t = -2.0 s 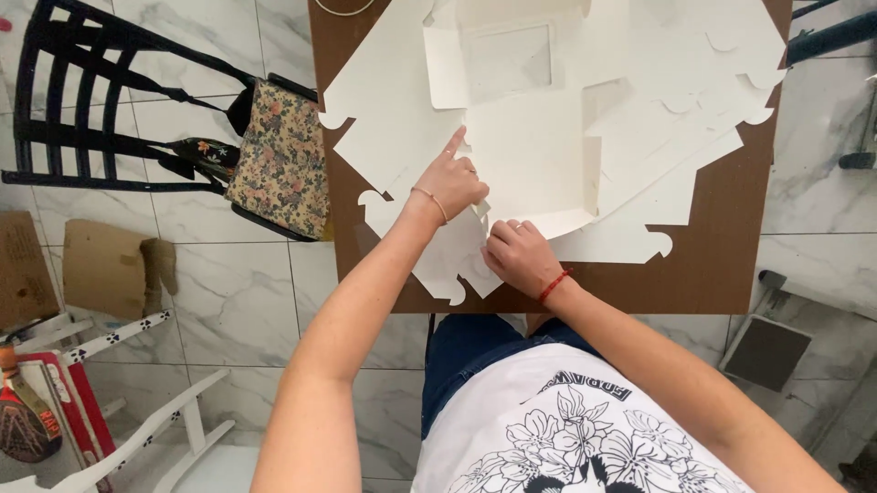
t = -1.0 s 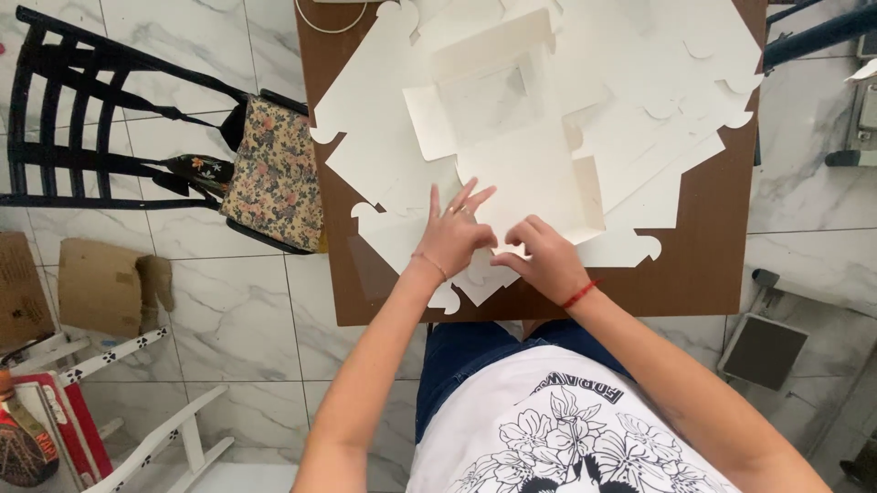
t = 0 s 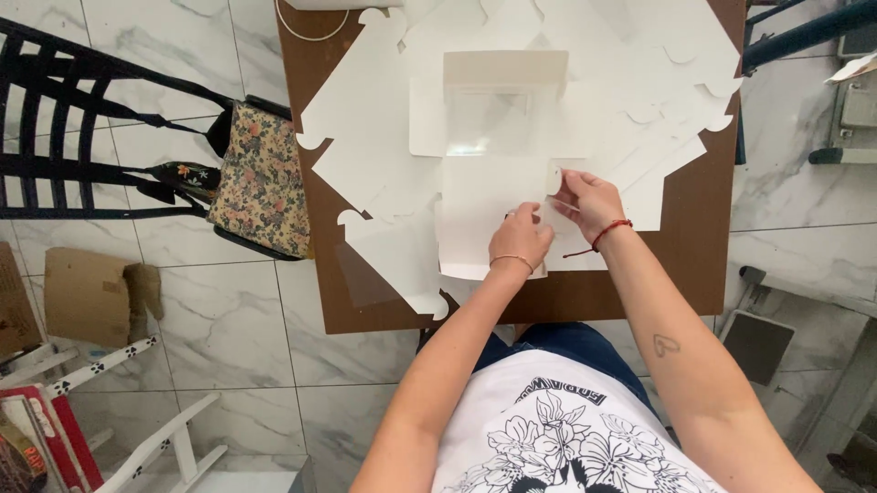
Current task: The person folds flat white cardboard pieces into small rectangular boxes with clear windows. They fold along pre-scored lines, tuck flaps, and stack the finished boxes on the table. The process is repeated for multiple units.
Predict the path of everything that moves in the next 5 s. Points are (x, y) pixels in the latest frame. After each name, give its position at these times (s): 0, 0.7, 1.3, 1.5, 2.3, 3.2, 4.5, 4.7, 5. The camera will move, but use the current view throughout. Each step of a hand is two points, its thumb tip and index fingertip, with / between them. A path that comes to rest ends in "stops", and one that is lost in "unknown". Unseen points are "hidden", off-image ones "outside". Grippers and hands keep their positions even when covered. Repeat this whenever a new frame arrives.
white cardboard box with clear window: (496, 164) (504, 199) (505, 223) (515, 220) (505, 207) (498, 210) (497, 208) (484, 215) (483, 213)
left hand: (550, 229)/(538, 209) (530, 256)/(531, 244) (525, 236)/(520, 228) (465, 182)/(461, 164) (564, 187)/(545, 155) (565, 171)/(561, 168) (439, 168)/(421, 143) (435, 165)/(425, 135) (435, 166)/(446, 152)
right hand: (570, 173)/(560, 174) (533, 236)/(550, 235) (544, 241)/(570, 223) (580, 214)/(602, 193) (587, 131)/(590, 125) (582, 145)/(586, 140) (501, 137)/(487, 106) (471, 133)/(464, 131) (484, 110)/(474, 111)

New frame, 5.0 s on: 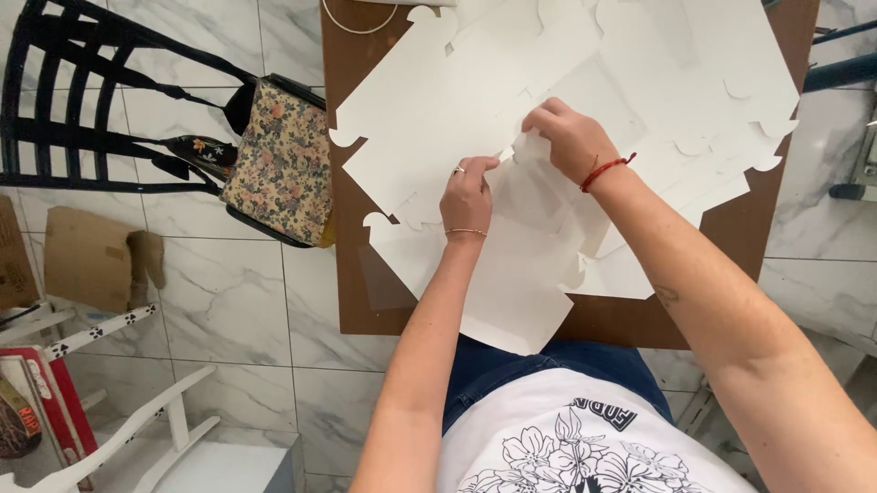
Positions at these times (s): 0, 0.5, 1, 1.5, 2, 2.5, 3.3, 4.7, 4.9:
white cardboard box with clear window: (526, 236) (528, 236) (533, 234) (527, 236) (536, 246) (558, 236) (530, 226) (546, 281) (527, 248)
left hand: (479, 181)/(495, 168) (478, 182)/(493, 174) (499, 188)/(499, 187) (500, 175)/(507, 158) (501, 218)/(478, 201) (479, 232)/(481, 222) (556, 291)/(550, 285) (555, 276)/(545, 264) (572, 273)/(556, 266)
right hand: (540, 130)/(530, 130) (577, 129)/(542, 120) (530, 136)/(528, 151) (532, 150)/(523, 150) (576, 261)/(597, 263) (608, 251)/(622, 240) (580, 234)/(580, 233) (586, 288)/(591, 269) (572, 298)/(598, 287)

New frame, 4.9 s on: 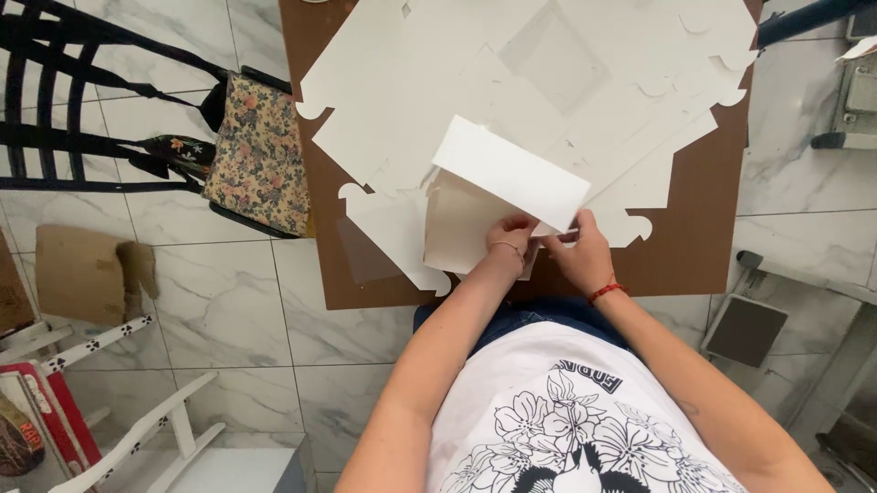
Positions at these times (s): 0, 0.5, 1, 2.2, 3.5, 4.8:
white cardboard box with clear window: (496, 199) (501, 240) (506, 205) (496, 215) (510, 208) (507, 205)
left hand: (545, 221)/(530, 218) (534, 229)/(519, 224) (473, 246)/(470, 247) (428, 228)/(427, 221) (437, 220)/(435, 207) (426, 228)/(434, 220)
right hand: (540, 237)/(565, 225) (558, 243)/(561, 236) (553, 234)/(563, 232) (462, 183)/(449, 182) (482, 174)/(475, 170) (465, 179)/(465, 185)

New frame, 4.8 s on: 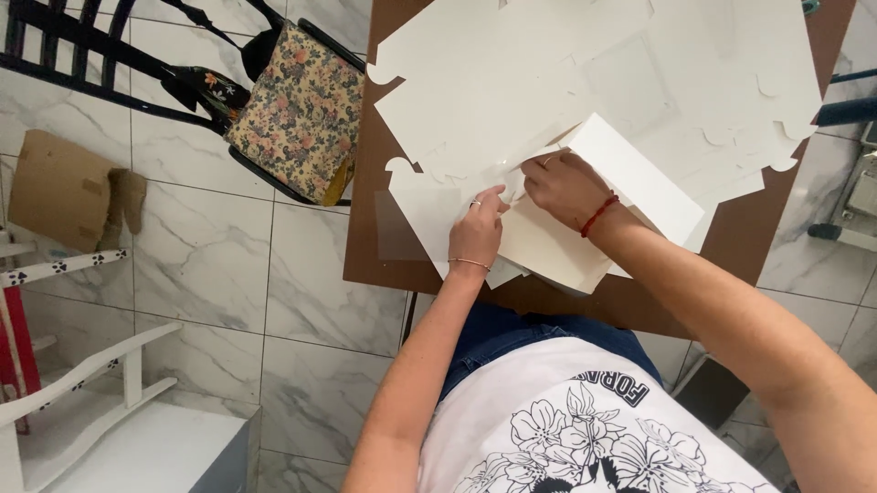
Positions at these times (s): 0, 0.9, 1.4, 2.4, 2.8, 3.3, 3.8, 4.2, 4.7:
white cardboard box with clear window: (582, 212) (597, 213) (594, 210) (597, 217) (604, 216) (609, 226) (596, 237) (609, 251) (615, 261)
left hand: (490, 218)/(501, 211) (508, 213)/(509, 188) (495, 216)/(498, 217) (512, 204)/(517, 210) (511, 197)/(521, 198) (516, 207)/(518, 208) (521, 205)/(531, 199) (527, 203)/(542, 204) (555, 199)/(560, 209)
right hand: (545, 178)/(544, 184) (572, 174)/(568, 180) (570, 170)/(571, 186) (557, 176)/(553, 182) (555, 180)/(549, 178) (550, 192)/(541, 194) (591, 199)/(592, 191) (634, 188)/(620, 134) (632, 200)/(623, 196)

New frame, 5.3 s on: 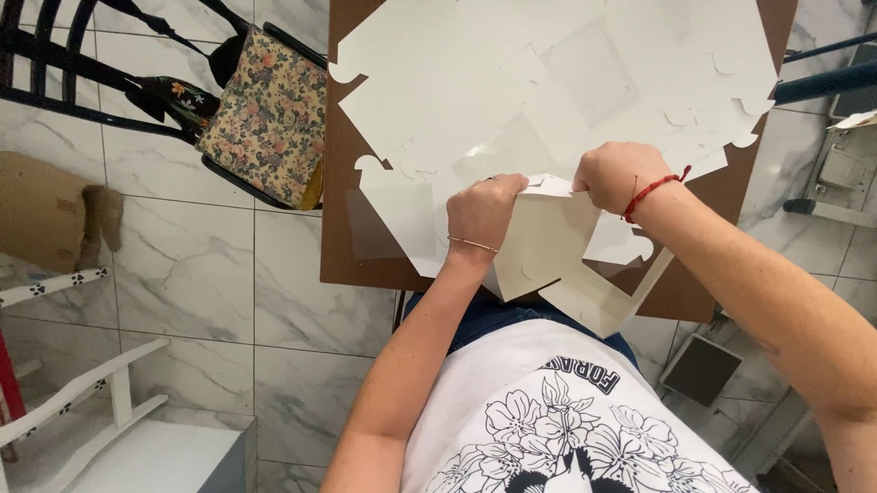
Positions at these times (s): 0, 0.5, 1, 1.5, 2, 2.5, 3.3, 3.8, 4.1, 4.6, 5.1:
white cardboard box with clear window: (573, 249) (576, 255) (581, 257) (571, 255) (575, 258) (570, 218) (584, 201) (562, 212) (555, 207) (564, 203) (557, 208)
left hand: (511, 188)/(518, 197) (524, 188)/(532, 199) (524, 196)/(530, 199) (541, 203)/(539, 200) (533, 207)/(526, 205) (484, 184)/(498, 169) (509, 209)/(542, 151) (506, 234)/(536, 229) (495, 269)/(525, 228) (533, 203)/(522, 161) (517, 193)/(495, 159)
right hand: (601, 191)/(591, 192) (576, 181)/(580, 178) (583, 195)/(584, 187) (561, 173)/(561, 175) (574, 173)/(573, 180) (584, 207)/(596, 114) (650, 210)/(680, 158) (615, 251)/(614, 233) (597, 264)/(603, 234) (523, 223)/(538, 169) (585, 221)/(618, 177)

